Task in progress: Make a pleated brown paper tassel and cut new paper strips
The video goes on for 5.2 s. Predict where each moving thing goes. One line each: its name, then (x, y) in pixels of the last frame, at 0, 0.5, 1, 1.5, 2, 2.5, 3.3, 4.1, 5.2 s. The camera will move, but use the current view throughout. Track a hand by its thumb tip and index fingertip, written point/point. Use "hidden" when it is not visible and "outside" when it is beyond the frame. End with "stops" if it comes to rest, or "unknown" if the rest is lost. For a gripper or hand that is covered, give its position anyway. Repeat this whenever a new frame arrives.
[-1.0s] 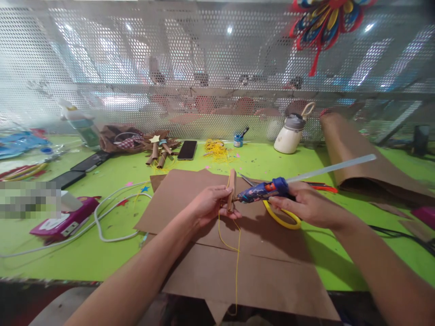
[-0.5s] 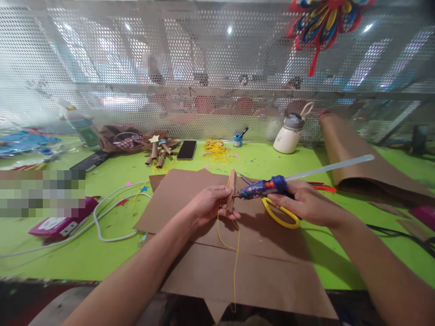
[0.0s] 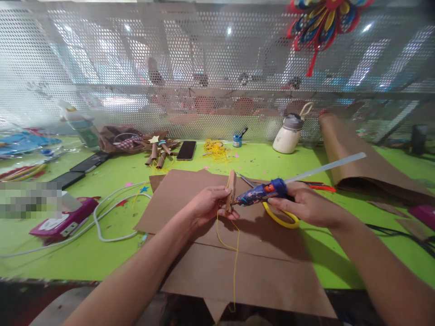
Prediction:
blue hot glue gun: (265, 191) (263, 189) (263, 194) (263, 194) (267, 186) (287, 174) (300, 188) stops
pleated brown paper tassel: (230, 192) (232, 192) (231, 191) (231, 191) (231, 191) (227, 185) (227, 180) stops
yellow string: (237, 254) (237, 253) (238, 253) (238, 253) (238, 254) (234, 250) (229, 247) (231, 243) (236, 246)
left hand: (231, 193)/(234, 198) (233, 193)/(236, 197) (231, 192)/(233, 196) (231, 193)/(234, 197) (232, 193)/(234, 197) (230, 187)/(228, 194) (231, 180)/(228, 193) (230, 181)/(227, 192) (237, 190)/(232, 194)
right hand: (269, 202)/(262, 202) (267, 198)/(261, 200) (267, 204)/(269, 211) (266, 205)/(272, 216) (270, 195)/(272, 204) (283, 181)/(284, 177) (235, 197)/(237, 203) (229, 203)/(233, 209) (232, 199)/(236, 207)

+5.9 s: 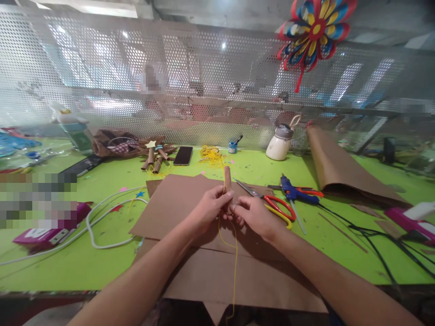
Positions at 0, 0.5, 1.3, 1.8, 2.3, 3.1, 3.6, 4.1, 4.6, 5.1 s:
pleated brown paper tassel: (228, 187) (225, 186) (224, 186) (229, 188) (237, 188) (248, 183) (253, 181) (237, 200) (227, 206) (219, 203)
yellow string: (236, 251) (233, 251) (232, 249) (238, 250) (234, 244) (238, 235) (245, 236) (239, 253) (241, 252) (235, 248)
left hand: (236, 194)/(230, 200) (233, 191)/(228, 199) (229, 187)/(227, 195) (232, 191)/(236, 195) (243, 198)/(237, 203) (213, 184)/(214, 181) (217, 177)/(216, 180) (235, 189)/(238, 196) (232, 190)/(232, 190) (222, 186)/(228, 189)
right hand: (229, 206)/(234, 215) (228, 205)/(231, 217) (250, 180)/(255, 195) (247, 172)/(251, 183) (237, 188)/(234, 189) (248, 180)/(244, 178) (252, 177)/(249, 176) (235, 193)/(232, 189) (229, 201)/(225, 194) (246, 186)/(247, 194)

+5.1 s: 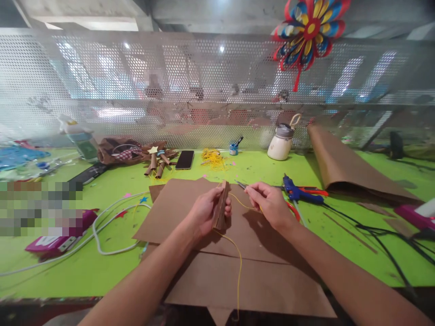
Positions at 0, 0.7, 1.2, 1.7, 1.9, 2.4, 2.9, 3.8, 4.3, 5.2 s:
pleated brown paper tassel: (221, 206) (224, 212) (227, 217) (224, 224) (222, 225) (250, 166) (226, 185) (229, 195) (232, 202) (231, 204)
yellow string: (239, 252) (241, 255) (241, 264) (234, 267) (222, 272) (244, 203) (247, 211) (252, 231) (252, 234) (252, 235)
left hand: (224, 189)/(230, 191) (230, 190)/(235, 196) (237, 196)/(245, 204) (241, 203)/(247, 220) (240, 201)/(250, 221) (191, 175)/(190, 177) (230, 189)/(237, 197) (230, 190)/(240, 195) (237, 194)/(242, 206) (233, 192)/(236, 207)
right hand: (247, 189)/(248, 196) (254, 184)/(249, 187) (244, 196)/(237, 183) (244, 212)/(240, 207) (246, 214)/(239, 209) (264, 171)/(264, 178) (240, 194)/(243, 198) (239, 174)/(238, 165) (235, 183)/(231, 178) (238, 188)/(234, 179)

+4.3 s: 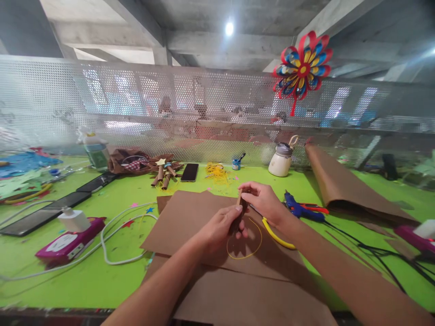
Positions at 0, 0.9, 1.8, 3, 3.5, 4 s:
pleated brown paper tassel: (239, 214) (237, 216) (239, 219) (222, 206) stops
yellow string: (258, 246) (258, 247) (258, 249) (252, 252) stops
left hand: (244, 206)/(248, 218) (240, 204)/(242, 219) (244, 213)/(247, 217) (225, 199)/(228, 205) stops

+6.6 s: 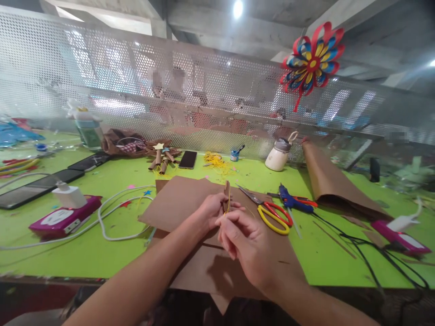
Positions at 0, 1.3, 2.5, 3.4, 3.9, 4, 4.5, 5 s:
pleated brown paper tassel: hidden (229, 205) (226, 196) stops
yellow string: (228, 201) (231, 190) (226, 215) (234, 256) (238, 254) (237, 254) (235, 250) (233, 249)
right hand: (224, 220)/(219, 232) (280, 160)/(276, 166) (225, 238)/(221, 247) outside (247, 182)/(246, 185) (239, 173)/(240, 179) (248, 185)/(244, 181) (225, 177)/(225, 181)

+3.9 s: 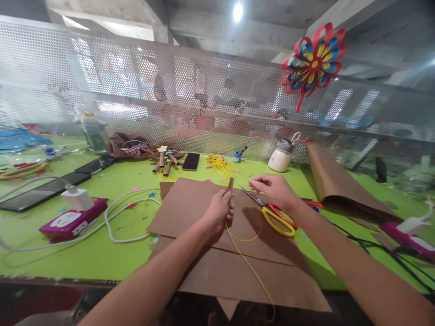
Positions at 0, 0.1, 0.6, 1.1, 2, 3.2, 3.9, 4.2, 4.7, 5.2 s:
pleated brown paper tassel: (229, 195) (229, 195) (226, 193) (227, 196) (231, 188) (224, 177) (224, 174) (228, 180) (226, 183) (235, 189)
yellow string: (258, 235) (257, 236) (256, 232) (256, 233) (257, 231) (258, 222) (256, 222) (243, 223) (247, 225) (250, 227)
yellow string: (243, 256) (242, 256) (240, 252) (238, 251) (240, 242) (231, 238) (233, 237) (237, 242) (237, 245) (243, 249)
left hand: (232, 192)/(233, 196) (232, 191)/(233, 196) (229, 190)/(231, 194) (234, 191)/(234, 195) (237, 192)/(237, 195) (228, 179)/(228, 183) (227, 180)/(229, 178) (232, 184)/(236, 187) (229, 186)/(231, 190) (238, 193)/(236, 198)
right hand: (250, 183)/(250, 187) (242, 175)/(244, 181) (251, 187)/(247, 183) (228, 179)/(228, 183) (233, 168)/(233, 171) (247, 166)/(246, 170) (232, 192)/(230, 198) (228, 201)/(224, 204) (233, 226)/(232, 229) (238, 182)/(242, 165)

